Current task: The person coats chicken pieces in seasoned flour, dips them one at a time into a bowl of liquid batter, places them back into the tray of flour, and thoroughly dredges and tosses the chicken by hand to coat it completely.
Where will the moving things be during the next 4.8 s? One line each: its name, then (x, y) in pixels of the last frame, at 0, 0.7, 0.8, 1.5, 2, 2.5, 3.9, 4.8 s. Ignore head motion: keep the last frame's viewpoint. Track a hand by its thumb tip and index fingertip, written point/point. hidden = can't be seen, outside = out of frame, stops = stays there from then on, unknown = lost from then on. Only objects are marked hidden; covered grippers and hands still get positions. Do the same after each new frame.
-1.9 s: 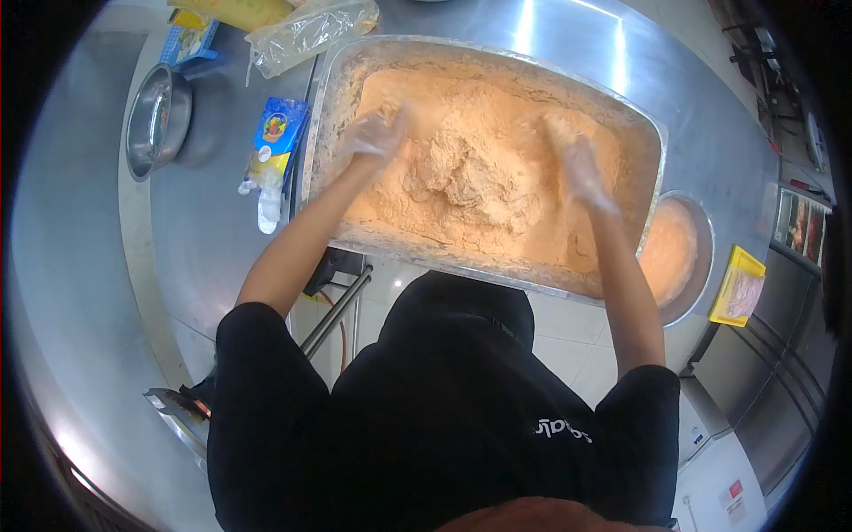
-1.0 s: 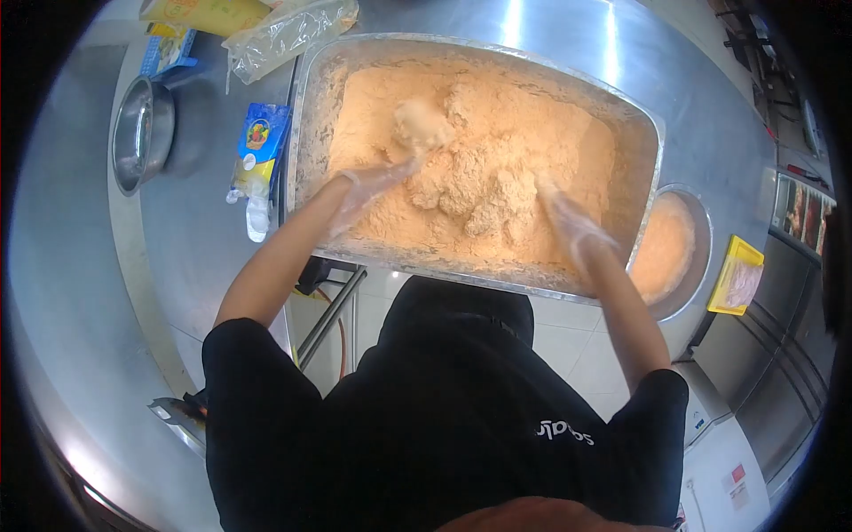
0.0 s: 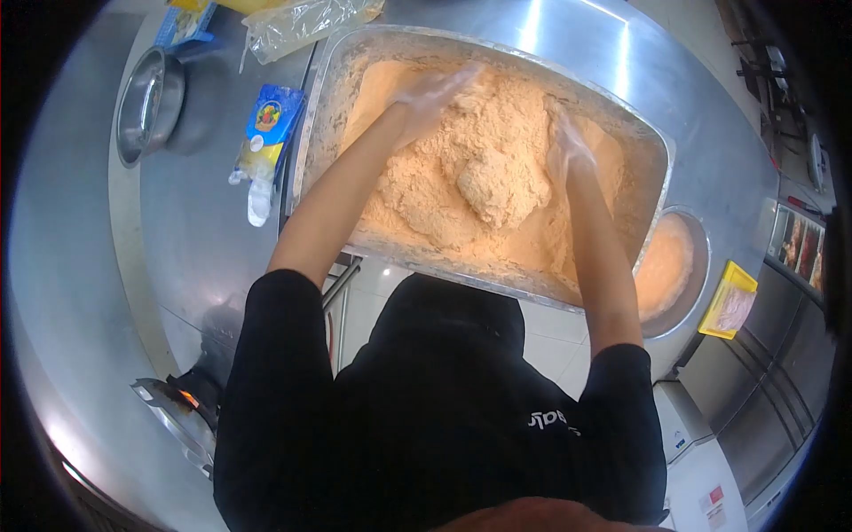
flour-coated chicken pieces: (479, 162) (474, 174) (476, 172) (486, 166) (484, 177) (478, 183) (457, 197) (467, 193)
left hand: (481, 74)/(460, 69) (394, 163)/(402, 169) (418, 159)/(428, 168) (434, 102)/(419, 91) (459, 127)/(456, 110) (451, 159)/(444, 172) (446, 165)/(448, 139) (421, 152)/(413, 164)
right hand: (549, 106)/(548, 112) (561, 203)/(556, 193) (547, 188)/(533, 186) (565, 132)/(566, 124) (511, 154)/(516, 138) (546, 187)/(541, 181) (475, 222)/(475, 186) (547, 199)/(551, 183)

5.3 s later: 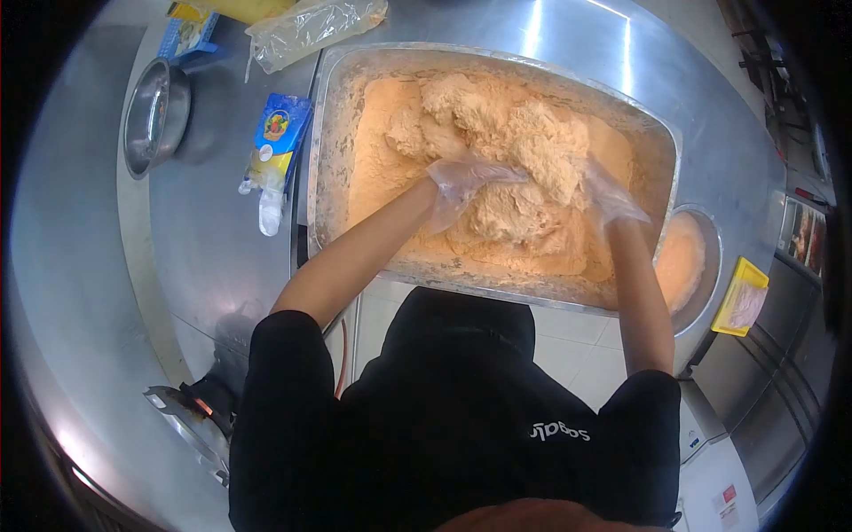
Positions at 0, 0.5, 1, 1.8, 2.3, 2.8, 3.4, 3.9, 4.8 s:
flour-coated chicken pieces: (513, 162) (494, 172) (491, 142) (497, 174) (508, 166) (491, 171) (503, 201) (489, 152) (490, 189)
left hand: (503, 173)/(501, 169) (437, 77)/(416, 81) (477, 78)/(456, 74) (468, 196)/(434, 168) (482, 171)/(478, 154) (414, 64)/(473, 80) (485, 248)/(499, 165) (489, 168)/(502, 132) (479, 171)/(454, 163)
right hand: (571, 158)/(569, 151) (545, 106)/(551, 103) (509, 101)/(514, 95) (542, 210)/(549, 190) (543, 189)/(561, 144) (555, 98)/(553, 110) (516, 235)/(514, 191) (489, 167)/(494, 125) (536, 190)/(541, 177)

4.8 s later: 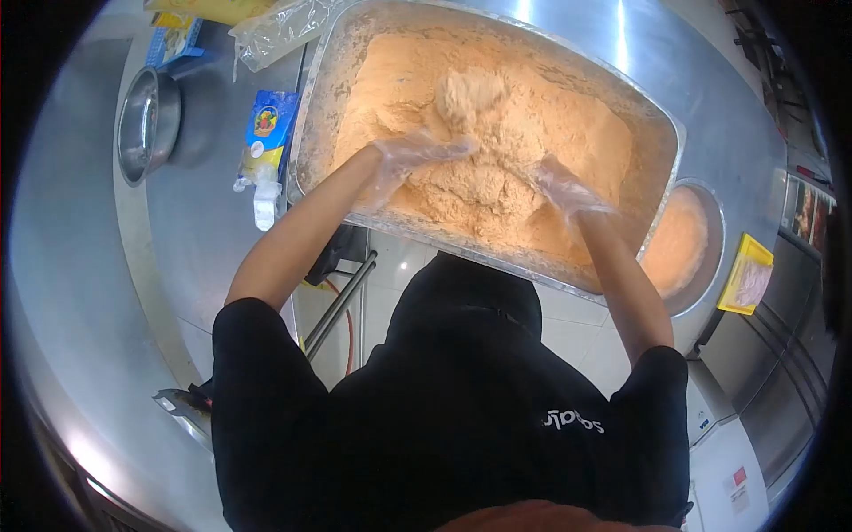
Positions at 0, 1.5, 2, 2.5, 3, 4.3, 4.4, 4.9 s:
flour-coated chicken pieces: (482, 170) (501, 130) (481, 146) (496, 130) (505, 155) (494, 162) (489, 158) (487, 158)
left hand: (468, 151)/(445, 146) (517, 194)/(498, 128) (413, 49)/(398, 74) (464, 108)/(452, 77) (515, 151)/(508, 105) (467, 193)/(480, 159) (464, 185)/(484, 150) (443, 92)/(434, 61)
right hand: (529, 169)/(534, 156) (523, 186)/(527, 146) (550, 83)/(560, 78) (507, 83)/(508, 80) (511, 177)/(515, 147) (495, 206)/(497, 161) (496, 204)/(497, 162) (575, 140)/(577, 129)

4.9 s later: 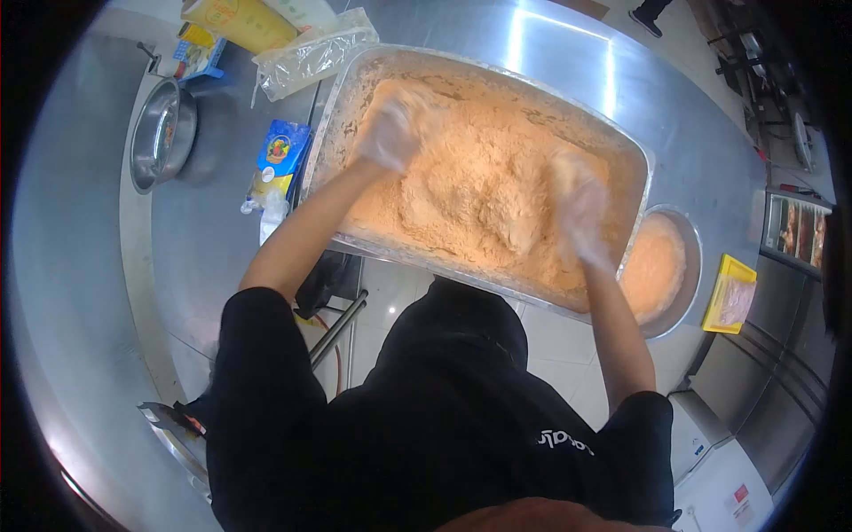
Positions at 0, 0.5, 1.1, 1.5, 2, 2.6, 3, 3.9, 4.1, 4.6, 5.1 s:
flour-coated chicken pieces: (477, 193) (495, 191) (492, 211) (486, 189) (474, 173) (486, 176) (472, 194) (465, 164) (459, 176) (477, 178) (473, 179)
left hand: (441, 133)/(434, 105) (510, 120)/(489, 125) (432, 186)/(411, 184) (442, 204)/(439, 194) (435, 192)/(440, 147) (481, 98)/(469, 102) (457, 170)/(452, 133) (426, 189)/(433, 143) (414, 171)/(406, 120) (463, 107)/(441, 116) (404, 144)/(388, 125)
right hand: (553, 174)/(555, 165) (538, 143)/(547, 143) (564, 232)/(567, 229) (520, 199)/(519, 193) (497, 195)/(503, 156) (533, 117)/(530, 125) (487, 192)/(481, 168) (509, 176)/(514, 146) (521, 176)/(517, 141) (517, 110)/(520, 120) (561, 164)/(567, 152)

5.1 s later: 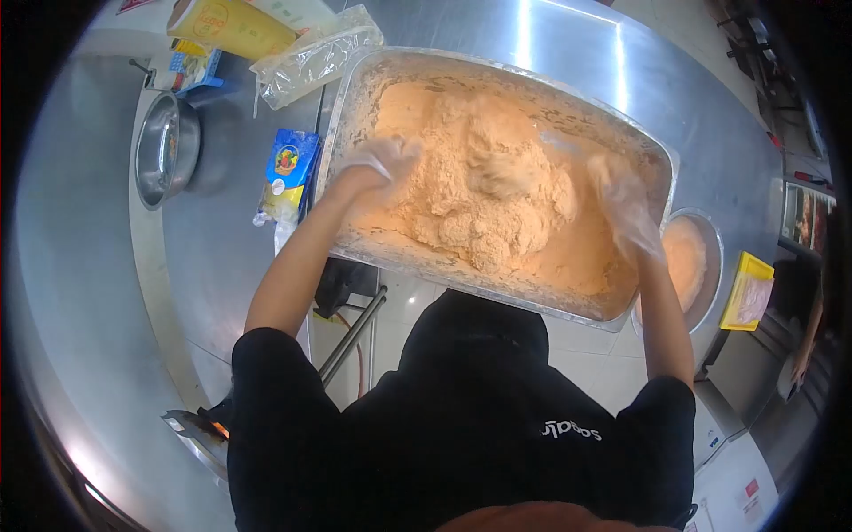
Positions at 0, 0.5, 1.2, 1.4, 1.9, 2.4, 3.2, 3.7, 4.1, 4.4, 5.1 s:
flour-coated chicken pieces: (493, 186) (482, 178) (478, 186) (483, 183) (479, 189) (486, 196) (488, 188) (512, 188) (506, 215) (500, 201) (502, 215)
left hand: (418, 152)/(400, 130) (462, 198)/(460, 181) (411, 170)/(388, 157) (439, 125)/(425, 138) (445, 184)/(432, 164) (478, 216)/(477, 214) (435, 102)/(408, 106) (501, 154)/(500, 140) (514, 204)/(506, 153) (492, 119)/(478, 117) (439, 207)/(412, 198)
right hand: (584, 171)/(589, 155) (509, 228)/(503, 212) (570, 179)/(578, 143) (572, 131)/(584, 138) (513, 167)/(509, 146) (522, 209)/(520, 203) (566, 145)/(573, 133) (525, 181)/(527, 151) (527, 214)/(537, 181) (564, 139)/(562, 139) (574, 231)/(570, 218)

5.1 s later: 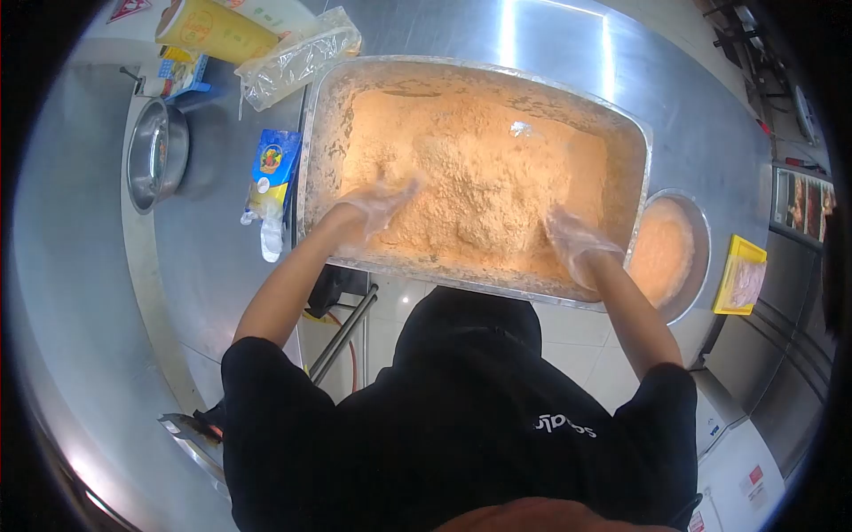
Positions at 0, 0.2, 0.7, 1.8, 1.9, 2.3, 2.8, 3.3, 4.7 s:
flour-coated chicken pieces: (479, 202) (471, 181) (470, 174) (475, 194) (473, 191) (474, 174) (461, 167) (451, 186) (465, 165)
left hand: (416, 196)/(391, 190) (447, 208)/(435, 205) (432, 209)/(427, 183) (403, 199)/(407, 198) (427, 200)/(430, 198) (449, 195)/(445, 174) (399, 98)/(370, 101) (421, 117)/(412, 123) (413, 202)/(394, 155)
right hand: (553, 216)/(549, 204) (524, 199)/(521, 192) (521, 188)/(518, 156) (549, 216)/(542, 195) (537, 218)/(529, 200) (506, 176)/(492, 156) (529, 126)/(543, 117) (479, 154)/(472, 139) (523, 192)/(514, 160)

